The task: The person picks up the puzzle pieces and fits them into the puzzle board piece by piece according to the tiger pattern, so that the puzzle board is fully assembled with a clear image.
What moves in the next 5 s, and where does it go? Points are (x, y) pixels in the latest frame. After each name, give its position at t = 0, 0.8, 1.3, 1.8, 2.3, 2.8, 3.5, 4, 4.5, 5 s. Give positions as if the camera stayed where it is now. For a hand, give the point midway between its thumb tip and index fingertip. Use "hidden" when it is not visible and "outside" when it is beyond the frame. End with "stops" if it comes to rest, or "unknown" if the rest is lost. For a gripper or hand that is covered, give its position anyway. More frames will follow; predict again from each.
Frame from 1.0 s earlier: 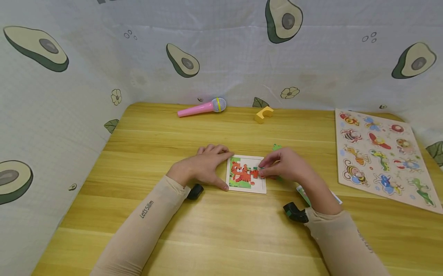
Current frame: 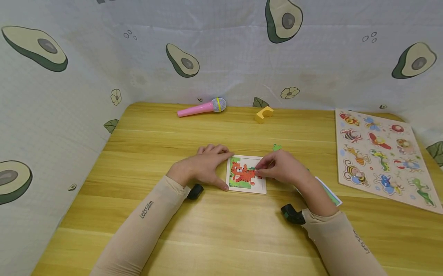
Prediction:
green puzzle piece with dark leaves: hidden (304, 171) (304, 171) (304, 171) (304, 171) (304, 171) (299, 164) (284, 162) (267, 162) (257, 163)
right hand: (264, 173) (262, 175) (266, 170) (291, 165) (311, 171) (312, 173) (307, 165) (291, 159) (277, 158) (269, 162)

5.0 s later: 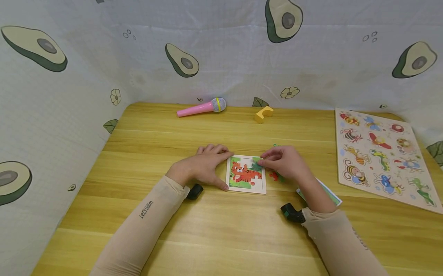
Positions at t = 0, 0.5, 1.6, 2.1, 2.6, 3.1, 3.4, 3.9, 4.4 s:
light green puzzle piece with orange tip: (276, 145) (276, 145) (276, 145) (276, 145) (276, 145) (276, 145) (276, 145) (276, 145) (278, 155)
right hand: (269, 162) (267, 163) (266, 166) (266, 166) (269, 167) (266, 167) (266, 166) (291, 153) (288, 159)

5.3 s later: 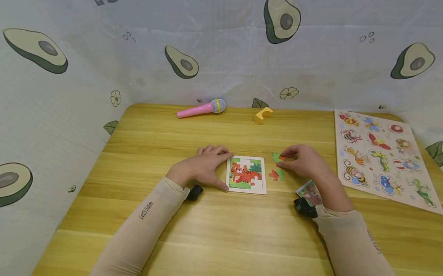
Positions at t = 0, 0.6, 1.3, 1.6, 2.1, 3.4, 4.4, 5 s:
light green puzzle piece with orange tip: (279, 158) (282, 164) (277, 158) (277, 161) (275, 164) (249, 161) (245, 163) (245, 163)
right hand: (288, 161) (287, 157) (287, 156) (288, 159) (286, 164) (261, 163) (256, 166) (255, 165)

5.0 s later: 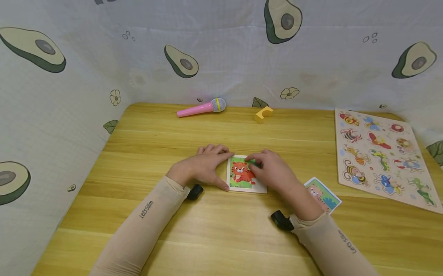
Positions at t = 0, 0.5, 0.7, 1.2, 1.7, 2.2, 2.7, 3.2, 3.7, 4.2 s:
orange and green tiger leg puzzle piece: (276, 175) (276, 175) (276, 175) (276, 175) (277, 177) (276, 176) (275, 178) (269, 179) (259, 182) (257, 183)
right hand: (256, 165) (264, 164) (272, 164) (283, 177) (285, 180) (283, 177) (284, 177) (281, 178) (272, 183) (270, 183)

